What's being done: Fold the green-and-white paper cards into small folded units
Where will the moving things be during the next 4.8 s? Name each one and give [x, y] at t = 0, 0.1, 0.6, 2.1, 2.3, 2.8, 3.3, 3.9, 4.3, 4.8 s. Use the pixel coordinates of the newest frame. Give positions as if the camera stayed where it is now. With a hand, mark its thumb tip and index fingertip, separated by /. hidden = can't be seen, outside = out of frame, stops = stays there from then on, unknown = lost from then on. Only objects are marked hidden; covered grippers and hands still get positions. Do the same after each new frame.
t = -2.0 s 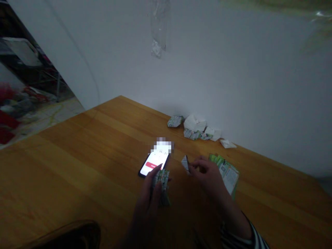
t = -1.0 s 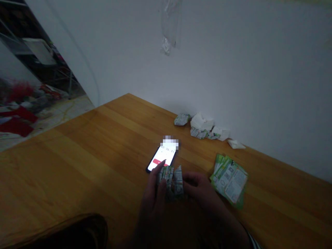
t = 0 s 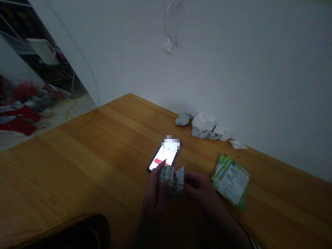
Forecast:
bunch of folded green-and-white paper units: [167, 180] [167, 180] [167, 180] [170, 185] [171, 187] [175, 191] stops
small folded paper unit: [179, 181] [179, 181] [180, 181] [189, 174] stops
left hand: [164, 178]/[164, 163] [164, 178]/[163, 163] [164, 178]/[163, 163] [168, 184]/[167, 173] [166, 186]/[168, 176] [172, 193]/[175, 185] [172, 191]/[176, 185] stops
right hand: [176, 185]/[173, 182] [176, 185]/[173, 182] [176, 185]/[173, 182] [183, 182]/[181, 180] [179, 188]/[179, 191] [175, 196]/[175, 199] [175, 196]/[178, 203] [177, 192]/[176, 200] [177, 190]/[177, 200] [177, 191]/[178, 201]

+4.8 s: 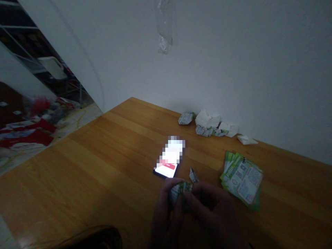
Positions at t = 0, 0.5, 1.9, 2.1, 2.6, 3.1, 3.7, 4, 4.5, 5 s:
bunch of folded green-and-white paper units: [181, 192] [181, 194] [180, 193] [180, 194] [180, 193] [180, 194] [179, 195] [178, 197] stops
left hand: [180, 193]/[180, 186] [177, 194]/[179, 188] [180, 194]/[178, 186] [180, 194]/[179, 186] [180, 194]/[179, 186] [181, 195]/[179, 186] [181, 195]/[178, 186] [181, 197]/[178, 189] [182, 198]/[179, 191] [187, 202]/[179, 191]

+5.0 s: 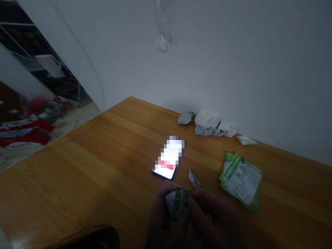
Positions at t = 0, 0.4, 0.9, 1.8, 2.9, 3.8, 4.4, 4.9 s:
bunch of folded green-and-white paper units: [177, 201] [180, 200] [181, 200] [179, 199] [178, 197] [168, 189] [180, 193] [158, 184]
left hand: [186, 204]/[177, 192] [187, 199]/[179, 191] [189, 199]/[180, 191] [185, 197]/[177, 190] [184, 192]/[176, 186] [177, 185]/[169, 174] [179, 191]/[178, 180] [165, 182]/[159, 170]
right hand: [185, 198]/[180, 208] [186, 199]/[182, 208] [188, 198]/[184, 211] [186, 196]/[182, 209] [186, 192]/[184, 204] [201, 172]/[198, 179] [182, 192]/[179, 200] [161, 198]/[163, 197]

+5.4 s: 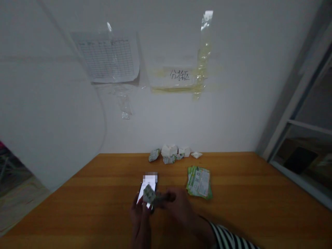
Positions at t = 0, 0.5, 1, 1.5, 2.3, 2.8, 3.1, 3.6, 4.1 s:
bunch of folded green-and-white paper units: [151, 196] [185, 158] [179, 159] stops
single green-and-white paper card: hidden hidden hidden hidden hidden hidden [201, 186] [189, 231] [195, 215]
left hand: [145, 201]/[138, 196] [151, 201]/[140, 196] [154, 200]/[145, 196] [164, 208]/[162, 195] [177, 193]/[181, 180] [193, 207]/[194, 191] unknown
right hand: [159, 200]/[161, 198] [188, 157]/[187, 154] [183, 160]/[183, 157] [195, 161]/[193, 157] [208, 193]/[206, 179] [204, 198]/[197, 188] [213, 193]/[204, 183] [203, 227]/[199, 222] [207, 219]/[218, 238]

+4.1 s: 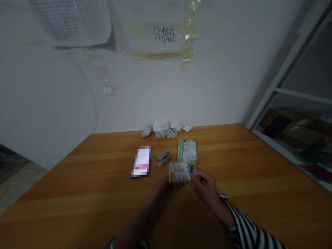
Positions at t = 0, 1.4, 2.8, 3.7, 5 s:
left hand: [173, 172]/[181, 171] [174, 173]/[180, 178] [169, 172]/[177, 174] [174, 174]/[179, 180] unknown
right hand: [192, 174]/[200, 185] [190, 179]/[198, 190] [187, 178]/[191, 183] [185, 183]/[184, 186] [181, 183]/[179, 174]

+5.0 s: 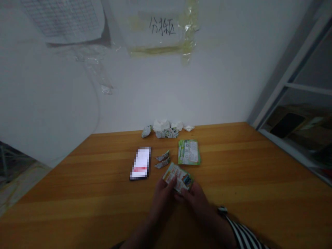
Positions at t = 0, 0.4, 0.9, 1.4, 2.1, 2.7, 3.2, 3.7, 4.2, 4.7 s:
single green-and-white paper card: [178, 178] [176, 192] [183, 178] [182, 175] [183, 178] [182, 180] [182, 180] [189, 189] stops
right hand: [181, 188]/[180, 178] [185, 195]/[177, 190] [191, 182]/[188, 181] [188, 184]/[191, 191] [187, 182]/[190, 190] [187, 182]/[189, 191] [187, 182]/[190, 188] [190, 182]/[191, 192] [194, 183]/[188, 187] [193, 187]/[188, 189]

